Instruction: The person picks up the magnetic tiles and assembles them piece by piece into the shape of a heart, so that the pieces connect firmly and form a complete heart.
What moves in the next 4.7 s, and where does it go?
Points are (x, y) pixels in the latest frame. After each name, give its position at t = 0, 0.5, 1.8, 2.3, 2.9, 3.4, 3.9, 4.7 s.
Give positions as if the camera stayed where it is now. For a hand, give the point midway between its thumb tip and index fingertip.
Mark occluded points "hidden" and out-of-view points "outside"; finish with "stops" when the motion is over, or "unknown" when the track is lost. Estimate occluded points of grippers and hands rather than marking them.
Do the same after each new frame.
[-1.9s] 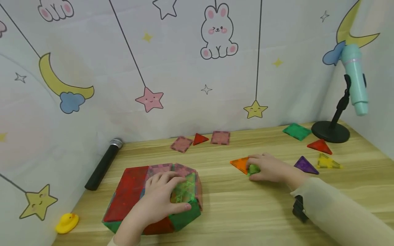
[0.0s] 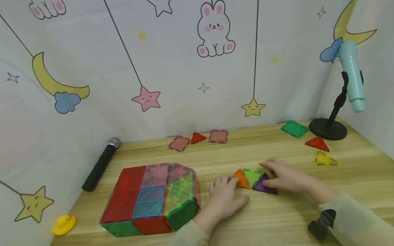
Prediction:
orange triangle tile: (241, 180) (239, 193) (238, 208) (239, 208) (239, 207) (239, 207) (239, 207) (226, 219)
light green triangle tile: (252, 176) (246, 186) (237, 186) (237, 186) (237, 186) (237, 185) (236, 186) (221, 196)
purple triangle tile: (264, 185) (259, 190) (235, 177) (235, 177) (234, 177) (230, 177) (230, 176) (216, 186)
yellow triangle tile: (324, 160) (324, 160) (324, 160) (323, 160) (275, 163) (235, 164) (238, 163) (202, 152)
red triangle tile: (317, 143) (317, 143) (317, 143) (318, 144) (274, 151) (239, 155) (249, 159) (210, 155)
left hand: (240, 185) (239, 184) (239, 193) (241, 194) (240, 194) (241, 195) (241, 195) (227, 208)
right hand: (254, 174) (246, 186) (243, 167) (322, 150) (274, 157) (235, 157) (244, 160) (209, 154)

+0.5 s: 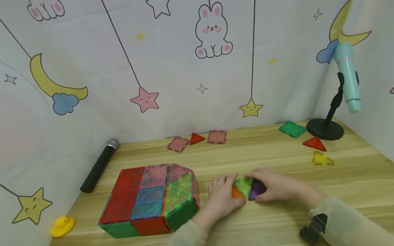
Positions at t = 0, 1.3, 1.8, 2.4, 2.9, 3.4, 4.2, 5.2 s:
orange triangle tile: (238, 193) (236, 207) (238, 208) (238, 207) (238, 207) (238, 207) (225, 219) (223, 222)
light green triangle tile: (244, 186) (235, 186) (236, 186) (236, 186) (236, 185) (235, 186) (220, 196) (218, 199)
purple triangle tile: (257, 189) (233, 177) (233, 177) (232, 177) (229, 177) (228, 176) (215, 186) hidden
yellow triangle tile: (321, 159) (321, 159) (320, 159) (273, 162) (234, 164) (237, 163) (200, 153) (199, 152)
red triangle tile: (315, 143) (315, 143) (315, 143) (272, 151) (237, 156) (247, 159) (209, 155) (206, 157)
left hand: (237, 184) (238, 193) (239, 194) (238, 194) (240, 195) (239, 194) (225, 208) (223, 209)
right hand: (244, 185) (241, 167) (319, 150) (272, 157) (233, 157) (242, 160) (208, 154) (207, 158)

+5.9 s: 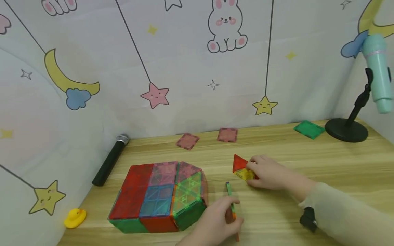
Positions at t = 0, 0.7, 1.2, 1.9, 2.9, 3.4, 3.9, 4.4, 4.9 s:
orange triangle tile: (235, 222) (234, 209) (232, 209) (234, 209) (234, 209) (234, 209) (233, 209) (234, 209) (238, 203)
light green triangle tile: (231, 198) (232, 191) (230, 192) (231, 191) (232, 191) (232, 191) (232, 191) (232, 191) (236, 182)
yellow triangle tile: (245, 174) (248, 181) (249, 185) (260, 189) stops
red triangle tile: hidden hidden (262, 197) (266, 213) stops
red triangle tile: (239, 163) (244, 170) (246, 172) (256, 176) stops
dark green square tile: (309, 129) (309, 129) (309, 129) (309, 129) (309, 129) (300, 134) (292, 139) (270, 148) (243, 164)
left hand: (237, 208) (238, 197) (238, 196) (238, 195) (238, 195) (238, 196) (237, 195) (236, 191) (237, 181)
right hand: (244, 176) (244, 176) (242, 178) (251, 173) (259, 160) unknown

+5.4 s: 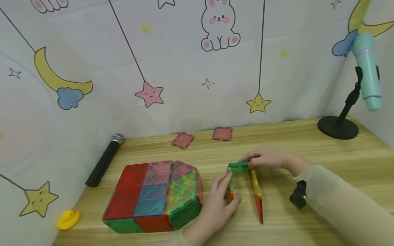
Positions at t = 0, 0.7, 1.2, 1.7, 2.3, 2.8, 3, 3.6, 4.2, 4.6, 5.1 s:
red, blue and pink magnetic tile block: (139, 194) (139, 194) (139, 194) (139, 194) (139, 194) (139, 194) (139, 194) (139, 194) (139, 194) (137, 195) (120, 190)
green and pink magnetic tile block: (185, 191) (185, 191) (185, 191) (185, 191) (185, 191) (185, 191) (185, 191) (185, 191) (185, 191) (182, 191) (163, 185)
orange triangle tile: (232, 198) (231, 207) (230, 208) (227, 211) (227, 212) (227, 213) (227, 213) (227, 213) (231, 215) (244, 204) (252, 201)
light green triangle tile: (231, 182) (230, 188) (229, 189) (226, 194) (226, 194) (227, 194) (226, 193) (227, 192) (228, 190) (241, 179) (248, 176)
yellow triangle tile: (256, 186) (256, 189) (258, 191) (256, 194) (256, 194) (256, 194) (256, 194) (256, 194) hidden hidden hidden
red triangle tile: (260, 208) (257, 211) (259, 215) (259, 219) (259, 219) (259, 219) (259, 219) (259, 219) (262, 217) (274, 206) (281, 203)
dark green square tile: (239, 169) (241, 174) (241, 176) (239, 180) (239, 180) (239, 180) (239, 180) (239, 180) (239, 173) (251, 164) (258, 161)
pink square tile: (222, 134) (222, 134) (222, 134) (222, 134) (222, 134) (247, 151) (252, 156) (242, 173) (243, 187) (257, 177) (265, 175)
left hand: (232, 182) (231, 190) (229, 192) (227, 196) (227, 197) (228, 196) (228, 196) (226, 196) (223, 194) (220, 192) (205, 171)
right hand: (240, 162) (240, 170) (242, 173) (237, 160) (229, 146) (250, 155) (253, 160) (244, 173) (244, 190) (257, 181) (263, 178)

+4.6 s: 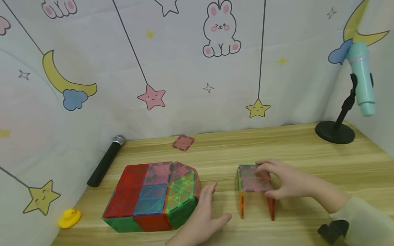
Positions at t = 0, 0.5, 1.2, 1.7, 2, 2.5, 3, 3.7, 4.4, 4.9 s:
red, blue and pink magnetic tile block: (138, 194) (121, 189) stops
green and pink magnetic tile block: (182, 191) (164, 185) stops
orange triangle tile: (242, 204) (250, 201) (251, 200) (251, 199) (252, 199) (251, 201) (252, 206) (252, 202) (261, 197) (259, 197)
light green triangle tile: (239, 180) (247, 177) (248, 177) (250, 177) (250, 176) (250, 177) (250, 176) (250, 176) (246, 186) (245, 191)
yellow triangle tile: hidden hidden hidden hidden hidden hidden hidden hidden (256, 165) (245, 167)
red triangle tile: (272, 207) (279, 204) (280, 204) (281, 203) (282, 204) (281, 205) (283, 204) (284, 207) hidden hidden
dark green square tile: (249, 166) (256, 163) (259, 163) (260, 163) (260, 162) (259, 163) (261, 163) (265, 163) (236, 171) (225, 176)
pink square tile: (255, 178) (263, 176) (265, 175) (266, 175) (266, 175) (266, 176) (276, 178) (266, 175) (251, 171) (245, 175)
pink square tile: (183, 143) (183, 143) (184, 142) (196, 148) (215, 162) (221, 168) (258, 178) (268, 200) (274, 188) (266, 180)
left hand: (219, 193) (204, 172) (192, 147) (206, 153) (214, 162) (215, 167) (247, 179) (250, 188) (243, 178) (232, 174)
right hand: (255, 183) (262, 179) (264, 179) (265, 179) (265, 179) (264, 180) (264, 161) (272, 192) (266, 172) (251, 176)

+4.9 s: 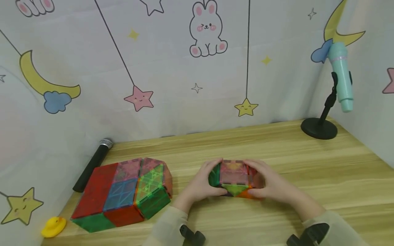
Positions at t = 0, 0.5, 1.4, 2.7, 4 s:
orange triangle tile: (247, 194) (251, 199) (249, 194) (244, 184) (229, 194)
light green triangle tile: (235, 189) (235, 190) (234, 182) (231, 173) (227, 177)
purple triangle tile: hidden (220, 196) (219, 187) (216, 175) (212, 171)
dark green square tile: (215, 175) (213, 178) hidden (207, 182) (204, 172)
pink square tile: (254, 178) (258, 182) (259, 186) hidden (240, 203)
left hand: (222, 172) (219, 173) (218, 180) (214, 173) (168, 176)
right hand: (240, 174) (241, 175) (241, 171) (238, 174) (231, 178)

